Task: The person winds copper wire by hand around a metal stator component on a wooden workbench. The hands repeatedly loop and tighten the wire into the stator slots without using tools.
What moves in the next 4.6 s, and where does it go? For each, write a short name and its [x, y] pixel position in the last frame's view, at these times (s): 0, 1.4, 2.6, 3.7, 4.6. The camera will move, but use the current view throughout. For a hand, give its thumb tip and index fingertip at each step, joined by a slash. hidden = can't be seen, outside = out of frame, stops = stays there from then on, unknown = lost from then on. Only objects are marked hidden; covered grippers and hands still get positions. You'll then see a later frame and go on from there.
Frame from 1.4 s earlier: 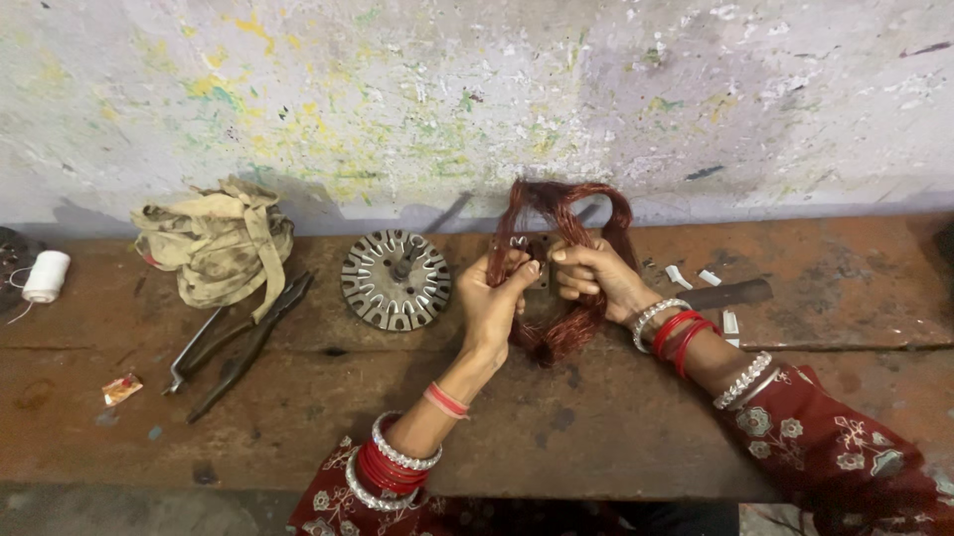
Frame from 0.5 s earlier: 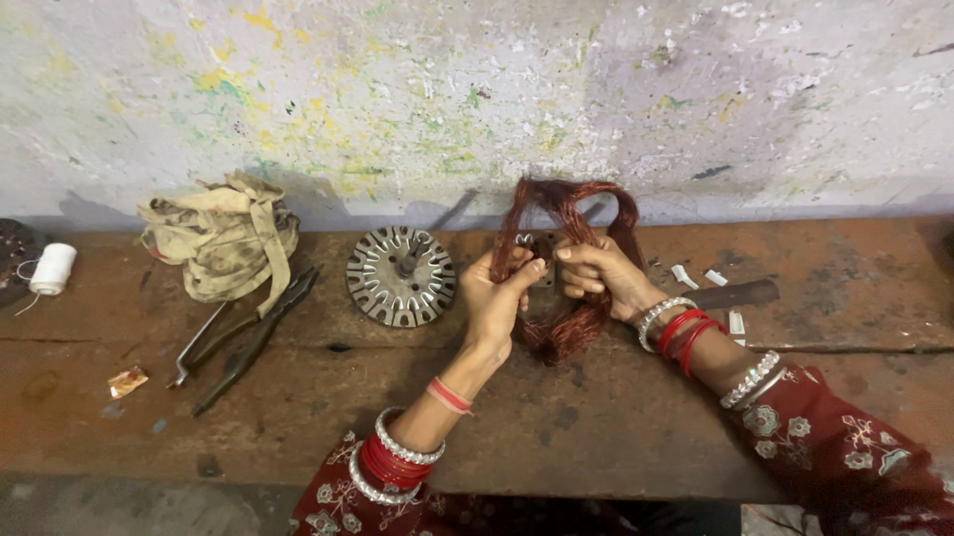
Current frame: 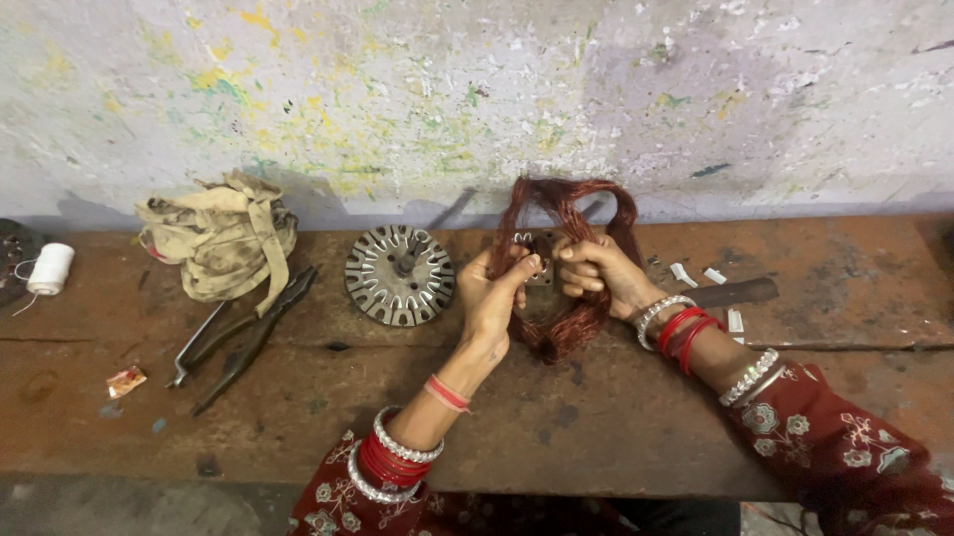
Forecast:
left hand: [534, 260]/[526, 255] [555, 282]/[541, 260] [554, 280]/[539, 252] stops
right hand: [564, 250]/[559, 253] [565, 237]/[558, 251] [558, 253]/[554, 257] [570, 251]/[577, 263] [562, 250]/[561, 258]

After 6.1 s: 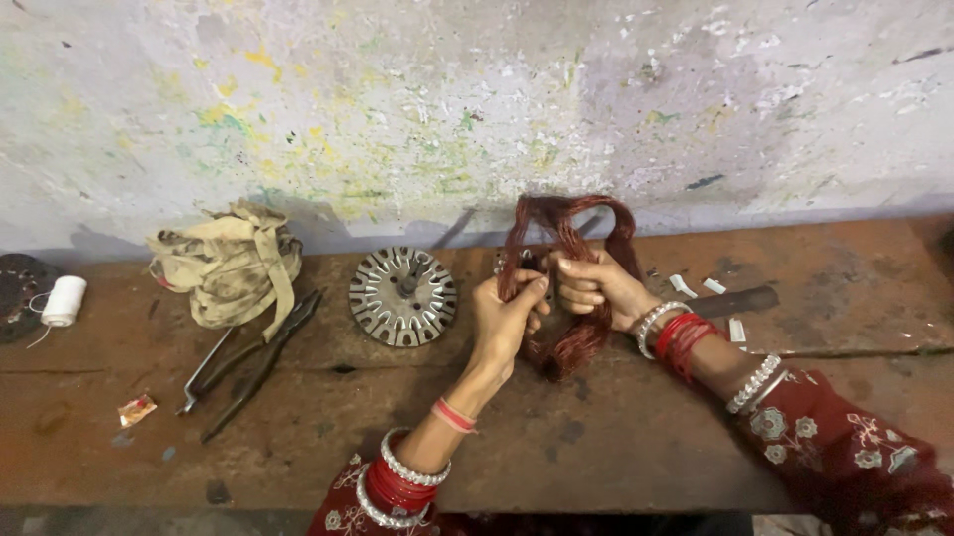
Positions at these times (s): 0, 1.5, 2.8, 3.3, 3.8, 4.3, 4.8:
right hand: [563, 261]/[556, 267] [562, 264]/[565, 277] [562, 264]/[566, 271] [563, 257]/[556, 270] [559, 261]/[577, 276] [556, 261]/[567, 276] [561, 258]/[578, 274]

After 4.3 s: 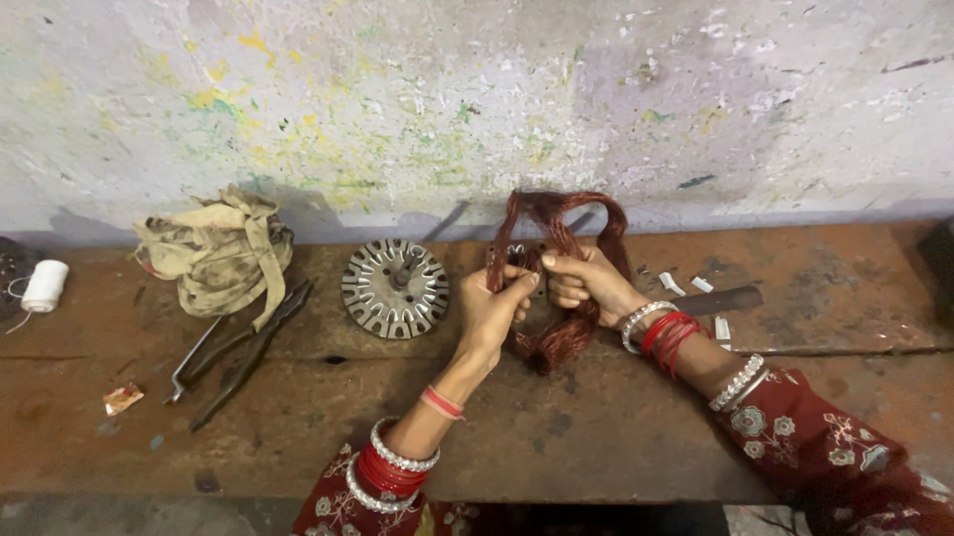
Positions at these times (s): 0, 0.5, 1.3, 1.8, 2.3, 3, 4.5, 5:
right hand: [548, 257]/[559, 272] [553, 255]/[569, 270] [549, 250]/[567, 272] [563, 248]/[566, 270] [550, 263]/[554, 276] [550, 264]/[561, 276] [552, 260]/[540, 262] [561, 260]/[554, 269]

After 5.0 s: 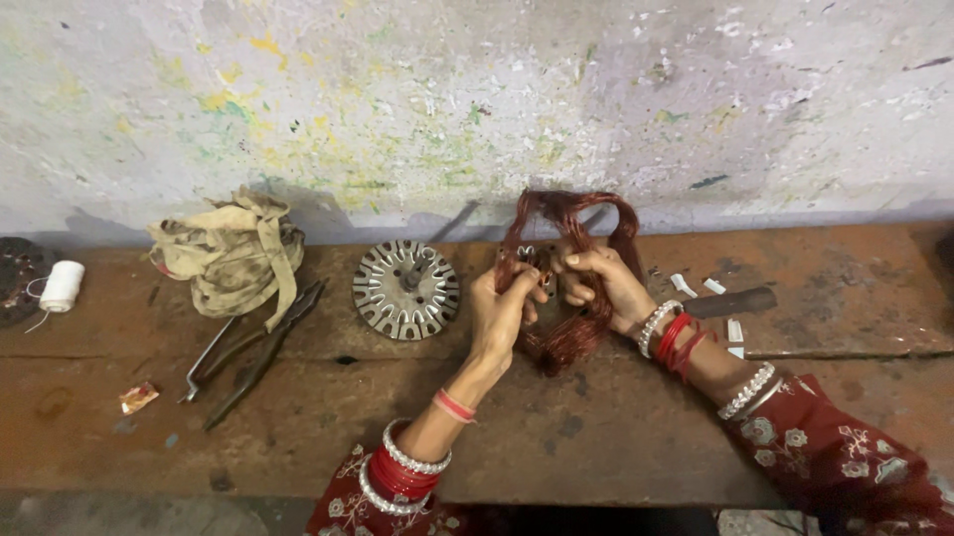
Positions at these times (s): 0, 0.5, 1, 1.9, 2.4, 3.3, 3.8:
left hand: [534, 270]/[539, 273] [538, 273]/[540, 272] [537, 274]/[539, 273] [555, 293]/[542, 277] [556, 293]/[543, 280] [542, 276]/[547, 280] [547, 278]/[548, 281]

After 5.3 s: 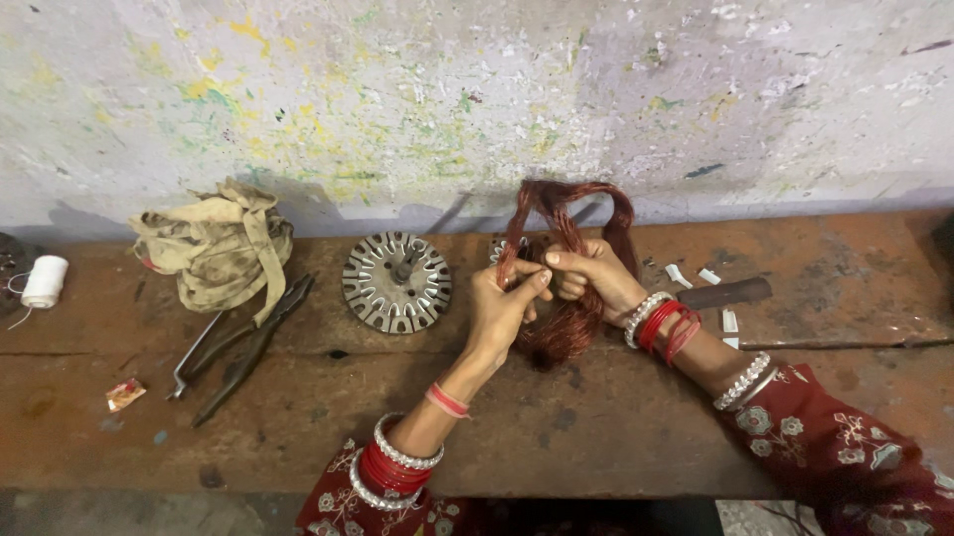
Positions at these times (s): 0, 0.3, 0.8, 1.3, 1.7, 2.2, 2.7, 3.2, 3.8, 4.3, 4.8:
right hand: [553, 254]/[557, 268] [559, 248]/[570, 266] [555, 250]/[561, 267] [560, 248]/[578, 266] [560, 250]/[570, 262] [577, 241]/[567, 254] [556, 251]/[559, 264] [562, 242]/[574, 264] [568, 240]/[564, 256] [557, 253]/[555, 262] [556, 254]/[554, 263]

